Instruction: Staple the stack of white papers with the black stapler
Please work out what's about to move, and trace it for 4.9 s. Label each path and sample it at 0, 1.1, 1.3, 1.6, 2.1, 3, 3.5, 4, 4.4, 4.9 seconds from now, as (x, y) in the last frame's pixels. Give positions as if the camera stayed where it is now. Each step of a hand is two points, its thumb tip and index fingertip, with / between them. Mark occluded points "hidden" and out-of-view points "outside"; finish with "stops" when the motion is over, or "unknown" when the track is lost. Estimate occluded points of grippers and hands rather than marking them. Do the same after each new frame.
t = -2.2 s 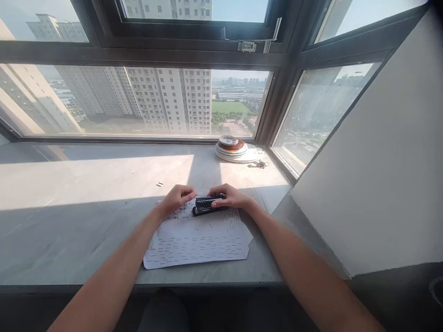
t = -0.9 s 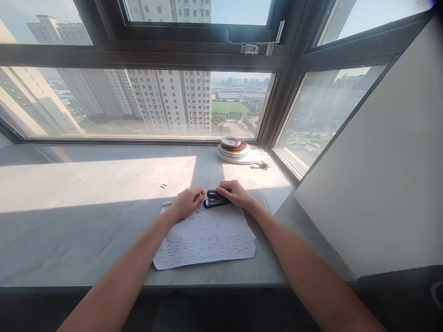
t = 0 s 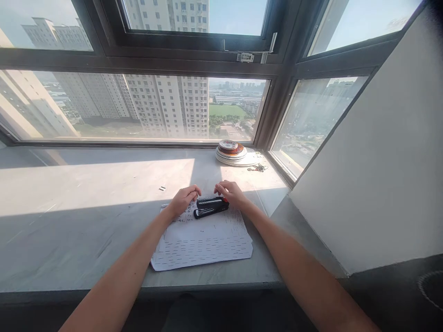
black stapler: (211, 207) (211, 207) (211, 207) (210, 207) (211, 205) (211, 186) (212, 208) stops
short staple piece: hidden hidden hidden hidden hidden hidden hidden (205, 197) (205, 196) (239, 183)
left hand: (197, 192)/(201, 197) (197, 187)/(201, 193) (196, 184)/(201, 192) (194, 183)/(200, 192) (188, 179)/(196, 188) (196, 185)/(199, 185) (201, 190)/(203, 187) (207, 199)/(202, 194) (208, 199)/(201, 195) (180, 189)/(180, 181)
right hand: (216, 184)/(214, 196) (218, 182)/(218, 197) (218, 184)/(217, 196) (211, 213)/(207, 204) (212, 210)/(209, 202) (216, 191)/(206, 190) (212, 214)/(209, 203) (208, 197)/(205, 197) (207, 196)/(205, 197) (243, 181)/(242, 184)

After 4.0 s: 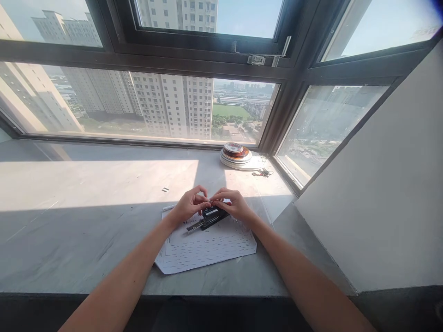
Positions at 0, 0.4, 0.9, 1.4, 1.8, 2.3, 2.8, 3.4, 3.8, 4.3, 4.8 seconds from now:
black stapler: (214, 215) (214, 215) (214, 215) (216, 216) (219, 213) (224, 199) stops
small silver staple strips: (165, 189) (165, 189) (171, 189) (177, 189) (187, 189) (202, 188) (208, 198) (208, 194) (208, 191) (208, 188) hidden
short staple piece: (210, 202) (210, 200) (243, 187) hidden hidden hidden hidden hidden hidden hidden hidden
left hand: (212, 204)/(207, 198) (213, 204)/(206, 200) (184, 191)/(184, 182) (175, 193)/(180, 189) (177, 190)/(181, 190) (198, 191)/(205, 190) (209, 203)/(210, 193) (209, 204)/(212, 199) (209, 204)/(210, 201) (205, 193)/(206, 190) (209, 200)/(210, 195)
right hand: (213, 202)/(210, 202) (212, 201)/(210, 201) (248, 186)/(247, 188) (219, 227)/(210, 208) (220, 218)/(221, 210) (225, 204)/(228, 200) stops

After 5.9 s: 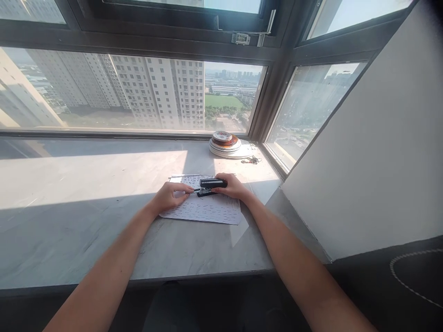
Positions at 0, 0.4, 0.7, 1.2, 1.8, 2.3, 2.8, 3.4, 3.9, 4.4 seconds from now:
black stapler: (212, 186) (213, 186) (208, 191) (204, 196) (204, 193) (223, 172) (223, 177) (221, 181) (213, 182) (212, 187)
stack of white papers: (203, 204) (203, 204) (203, 204) (203, 204) (200, 205) (195, 209) (187, 202) (186, 201) (187, 208) (186, 207)
left hand: (189, 195)/(193, 192) (189, 193)/(193, 189) (193, 195)/(196, 188) (195, 196)/(197, 194) (189, 193)/(199, 183) (183, 186)/(189, 182) (168, 183)/(172, 187) (165, 182)/(169, 187) (194, 195)/(201, 187) (193, 195)/(199, 187)
right hand: (212, 190)/(216, 186) (212, 191)/(216, 186) (209, 195)/(212, 190) (201, 202)/(208, 196) (202, 196)/(199, 187) (223, 173)/(219, 168) (223, 178)/(220, 175) (219, 185)/(213, 179) (210, 176)/(213, 186) (211, 177)/(208, 185)

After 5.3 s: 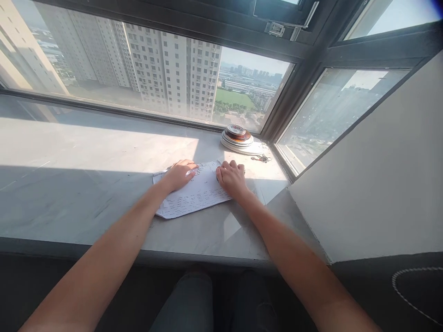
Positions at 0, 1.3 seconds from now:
right hand: (218, 168)/(220, 177) (239, 187)/(237, 177)

